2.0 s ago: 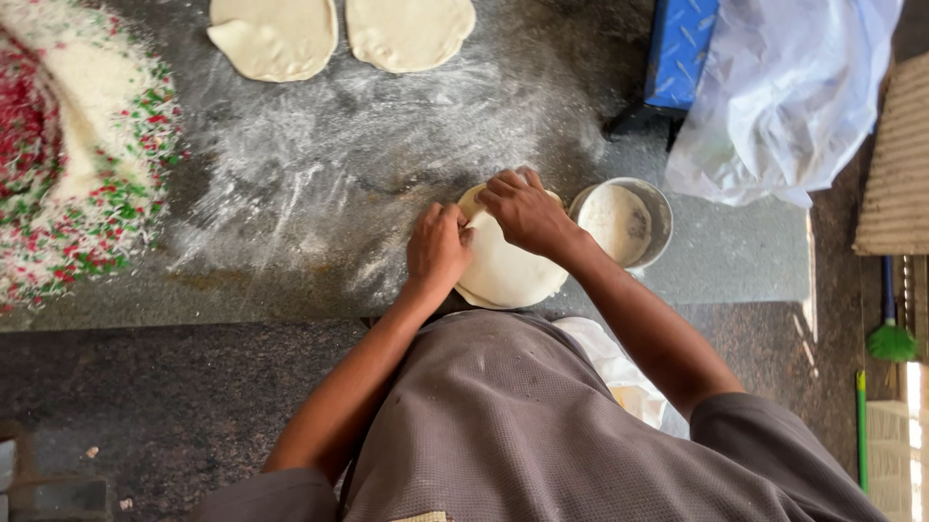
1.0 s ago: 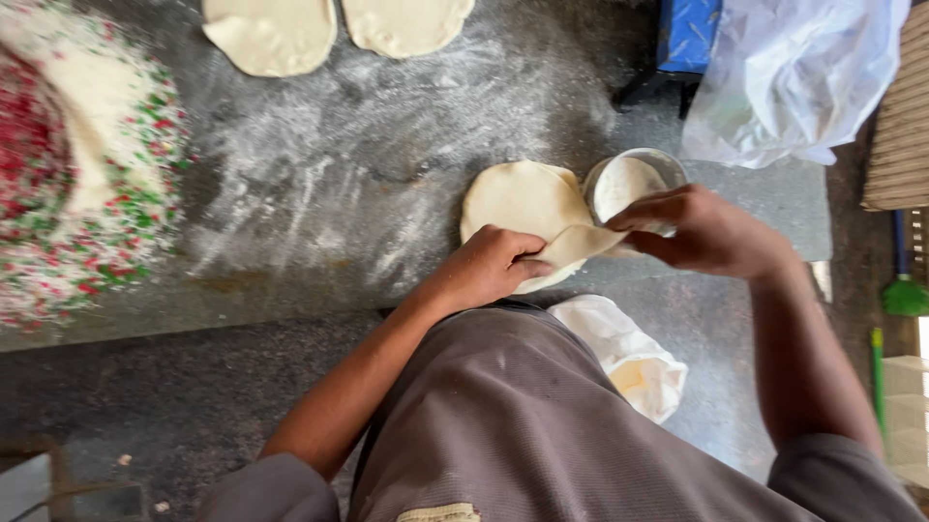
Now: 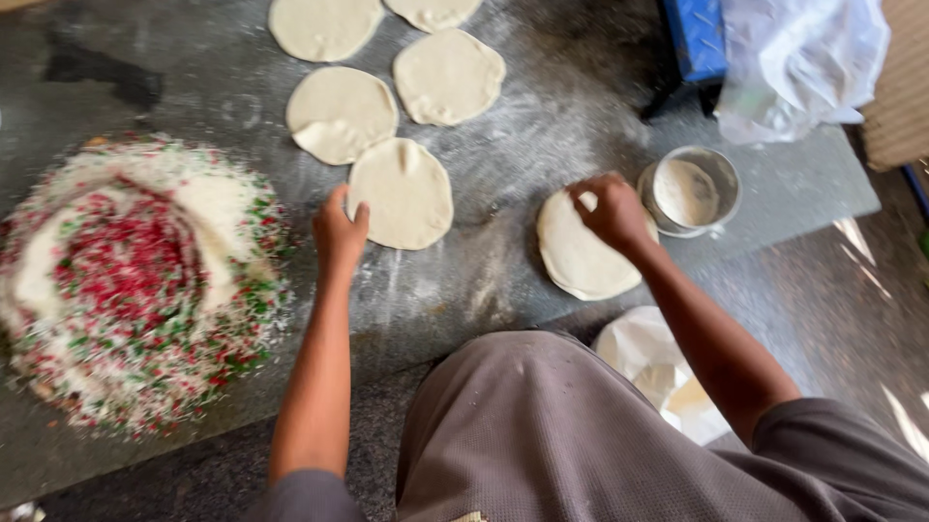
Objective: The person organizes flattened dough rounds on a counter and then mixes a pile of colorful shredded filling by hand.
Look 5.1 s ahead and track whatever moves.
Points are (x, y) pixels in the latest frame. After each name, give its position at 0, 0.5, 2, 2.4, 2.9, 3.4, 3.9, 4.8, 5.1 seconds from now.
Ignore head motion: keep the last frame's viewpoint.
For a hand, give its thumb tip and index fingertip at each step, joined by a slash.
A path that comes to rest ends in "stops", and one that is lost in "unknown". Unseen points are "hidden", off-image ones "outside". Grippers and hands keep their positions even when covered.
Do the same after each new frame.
oval flat dough round: (588, 246) (588, 246) (579, 270) (604, 240) (482, 176) stops
flat dough round: hidden hidden (643, 230) (643, 230) (643, 230) (643, 230) (600, 229) (628, 190) (648, 198)
left hand: (368, 210)/(351, 196) (348, 213)/(331, 212) (558, 247)/(568, 240) (575, 193)/(578, 190) (461, 228)/(468, 216) (447, 250)/(443, 235) (427, 271)/(423, 257) (577, 227)/(571, 234) (579, 232)/(579, 234)
right hand: (573, 202)/(567, 193) (617, 228)/(619, 207) (594, 282)/(590, 273) (676, 211)/(663, 193) (582, 276)/(578, 263) (616, 249)/(633, 233) (617, 238)/(636, 230) (589, 251)/(589, 242) (603, 246)/(614, 233)

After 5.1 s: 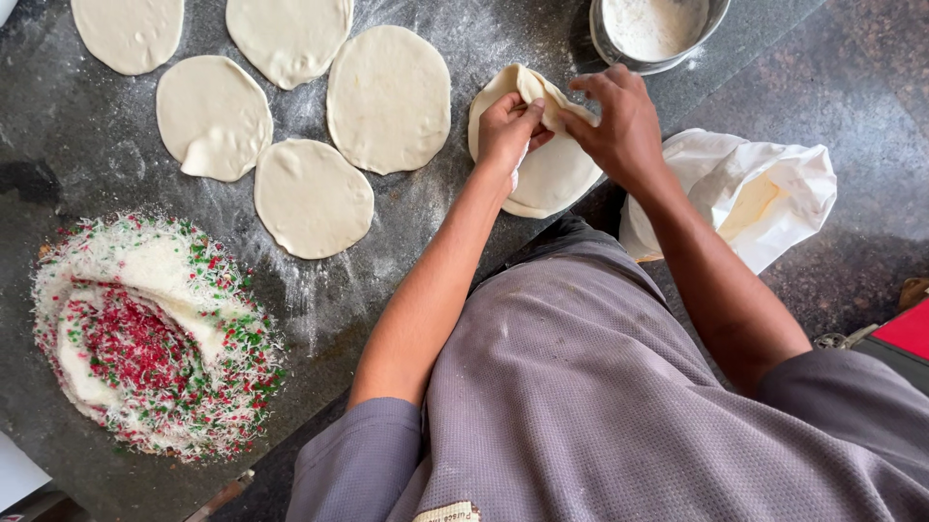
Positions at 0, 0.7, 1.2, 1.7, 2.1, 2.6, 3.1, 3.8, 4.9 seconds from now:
flat dough round: (537, 112) (540, 120) (536, 147) (534, 153) (530, 153) (455, 265) (395, 217) (422, 233) (431, 243)
flat dough round: hidden hidden hidden hidden hidden (502, 164) (502, 164) (502, 164) (530, 159)
left hand: (539, 102)/(543, 100) (517, 125)/(520, 126) (503, 181)/(498, 177) (498, 175)/(500, 184) (525, 158)/(523, 162) (409, 239)/(417, 237) (358, 235)/(361, 224) (392, 271)/(358, 250) (517, 143)/(529, 150)
right hand: (567, 118)/(576, 92) (567, 109)/(566, 111) (595, 97)/(587, 105) (560, 226)/(549, 156) (586, 193)/(570, 164) (519, 259)/(504, 242) (465, 279)/(447, 251) (552, 129)/(574, 86) (540, 194)/(543, 165)

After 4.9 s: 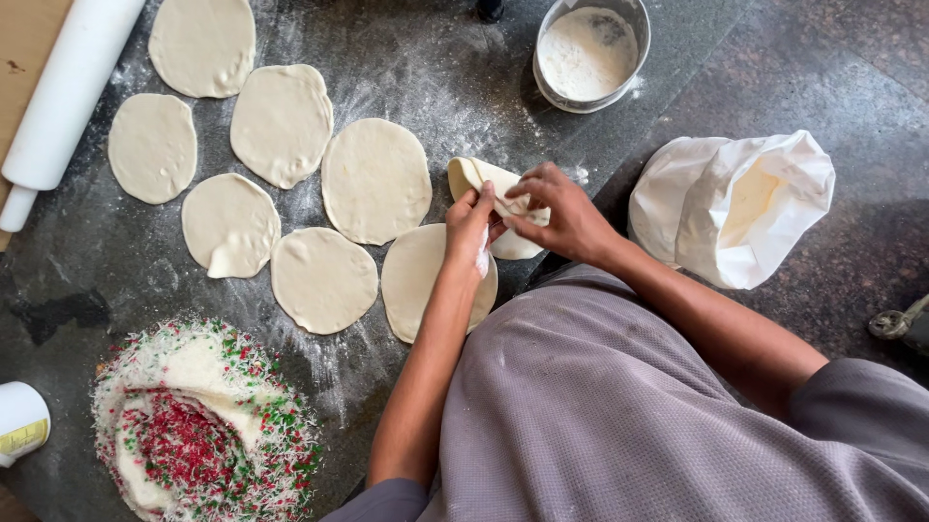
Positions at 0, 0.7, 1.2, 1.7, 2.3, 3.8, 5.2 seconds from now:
flat dough round: (493, 196) (504, 203) (517, 209) (510, 194) (522, 195) (419, 224) (320, 213)
uneven flat dough round: hidden hidden hidden (552, 225) (552, 228) (453, 245) (754, 19)
left hand: (489, 185)/(503, 188) (499, 202)/(514, 199) (501, 195)/(514, 195) (502, 220)/(510, 221) (497, 192)/(491, 182) (404, 255)/(388, 231) (260, 212)/(279, 169)
right hand: (515, 223)/(511, 198) (519, 189)/(516, 180) (519, 192)/(518, 179) (522, 149)/(524, 149) (526, 176)/(522, 165) (465, 221)/(435, 217) outside

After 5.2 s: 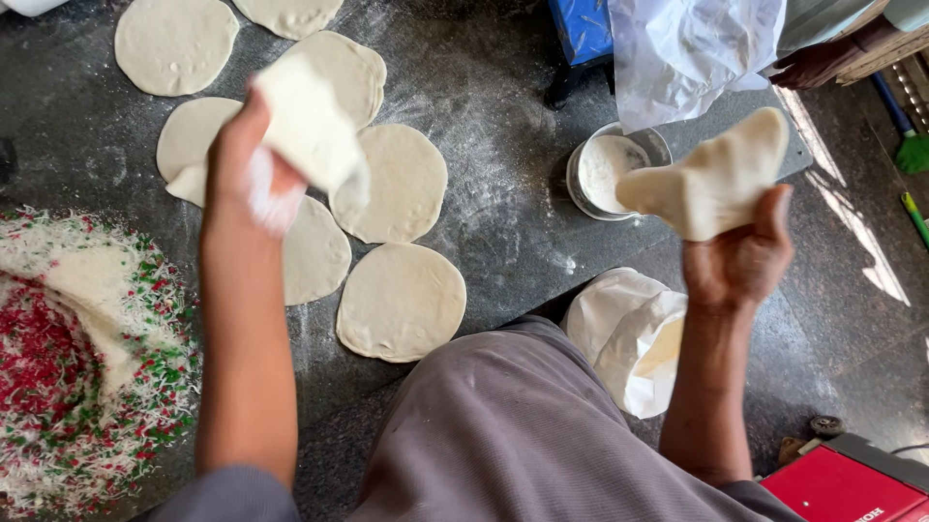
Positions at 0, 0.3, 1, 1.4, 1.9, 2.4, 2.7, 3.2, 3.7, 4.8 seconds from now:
flat dough round: (401, 302) (401, 302) (401, 302) (401, 302) (401, 302) (401, 302) (401, 302) (385, 238) (390, 262) (475, 197)
flat dough round: (309, 128) outside outside outside outside outside outside stops
uneven flat dough round: (711, 177) (712, 126) (438, 114) (456, 124) (483, 100) (482, 102) (463, 74) (476, 35) stops
left hand: (252, 89)/(290, 67) outside (369, 30)/(360, 23) (448, 67)/(444, 56) outside outside (279, 107)/(270, 99) (378, 261)/(353, 265) (370, 281)/(349, 272) (453, 180)/(443, 172)
right hand: (798, 185)/(762, 151) (830, 134)/(799, 103) (460, 134)/(473, 127) (489, 119)/(499, 115) (518, 95)/(537, 92) (516, 93)/(524, 75) (498, 25)/(474, 19) (439, 180)/(440, 152) (435, 164)/(448, 141) (567, 156)/(572, 145)

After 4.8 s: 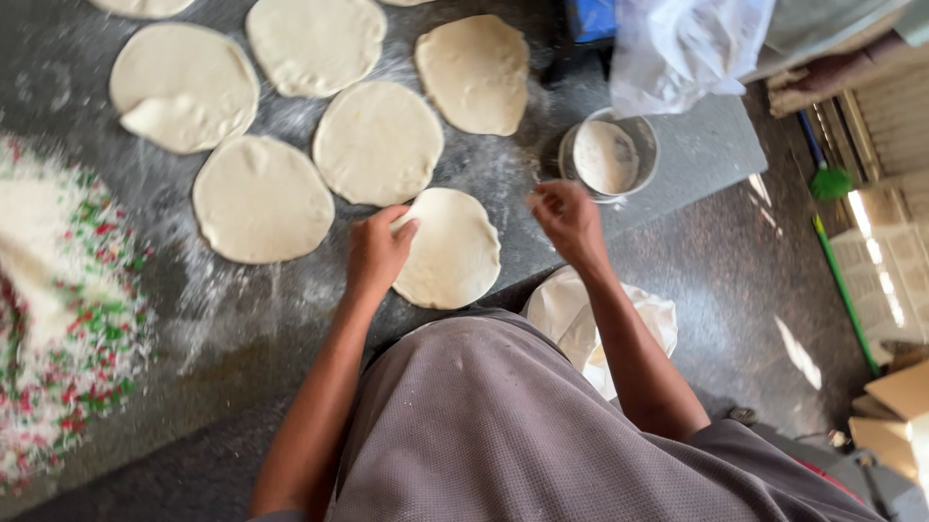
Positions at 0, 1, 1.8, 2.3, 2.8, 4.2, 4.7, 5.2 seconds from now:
flat dough round: (446, 248) (393, 289) (423, 276) (402, 263) (433, 264) stops
left hand: (420, 222)/(409, 212) (386, 332)/(379, 303) (395, 278)/(394, 259) (384, 298)/(338, 288) (373, 328)/(330, 308) (231, 268)/(196, 263) (225, 250)/(198, 245) (234, 253)/(209, 246)
right hand: (532, 209)/(537, 199) (395, 231)/(379, 222) (467, 251)/(435, 220) (452, 248)/(455, 219) (436, 248)/(432, 216) (260, 148)/(255, 137) (223, 63)/outside (239, 107)/(238, 75)

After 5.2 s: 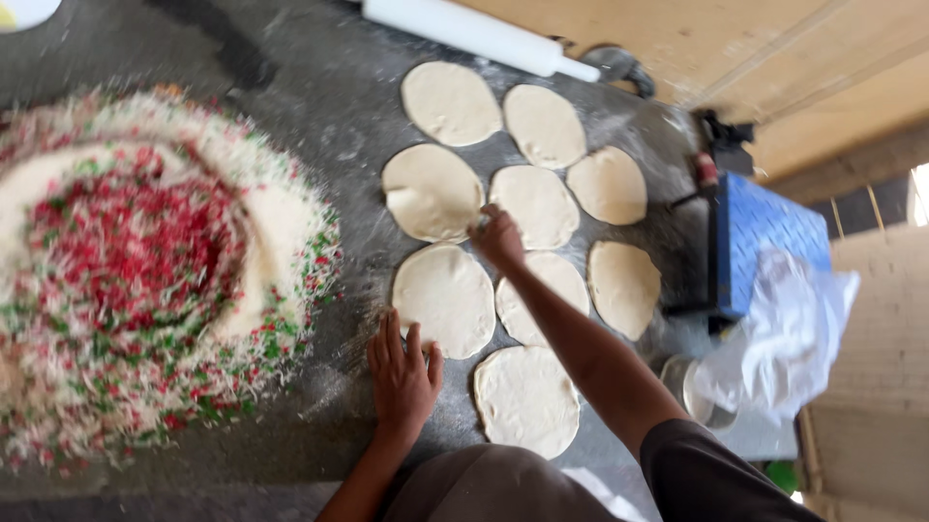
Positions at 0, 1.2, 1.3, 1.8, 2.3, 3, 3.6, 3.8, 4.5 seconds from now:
pile of colorful shredded filling: (148, 273) (148, 273) (148, 273) (148, 273) (131, 327) (139, 323) (168, 351) (174, 350) (108, 353)
left hand: (435, 343)/(415, 322) outside outside outside outside outside outside (33, 328)/(74, 378) outside/(2, 362)
right hand: (469, 226)/(484, 208) (382, 307)/(398, 269) (374, 330)/(392, 288) (340, 402)/(367, 377) (188, 394)/(298, 370) (227, 380)/(304, 334) (300, 358)/(308, 364) (273, 326)/(264, 350) (237, 327)/(267, 322)

